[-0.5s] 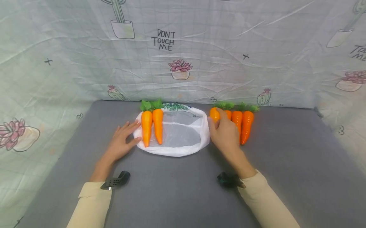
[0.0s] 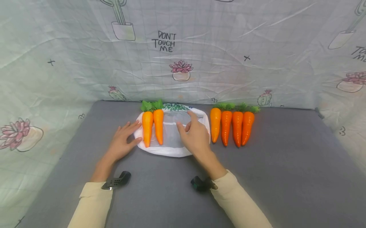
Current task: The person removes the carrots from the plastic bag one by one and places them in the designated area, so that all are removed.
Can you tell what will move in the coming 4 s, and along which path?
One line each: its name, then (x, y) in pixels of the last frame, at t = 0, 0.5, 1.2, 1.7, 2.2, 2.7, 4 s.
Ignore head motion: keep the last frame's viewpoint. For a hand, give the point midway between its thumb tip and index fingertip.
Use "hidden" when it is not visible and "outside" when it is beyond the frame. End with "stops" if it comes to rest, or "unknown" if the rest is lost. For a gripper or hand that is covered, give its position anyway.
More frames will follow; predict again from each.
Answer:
slim orange toy carrot: (159, 125) (159, 125) (159, 125) (158, 125) (159, 124) (159, 124) (160, 115)
right hand: (182, 117) (167, 117) (160, 126) (159, 127) (157, 128) (159, 128) (160, 120)

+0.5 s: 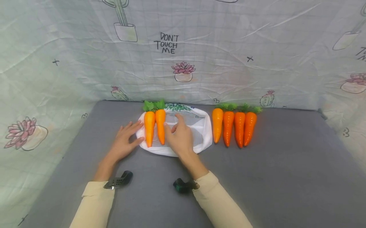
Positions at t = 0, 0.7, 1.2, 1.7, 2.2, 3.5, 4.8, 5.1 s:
slim orange toy carrot: (160, 125) (160, 125) (160, 125) (161, 125) (161, 125) (162, 116) (214, 101) (227, 104)
right hand: (169, 119) (162, 126) (161, 128) (159, 129) (161, 129) (162, 122) (215, 109) (227, 110)

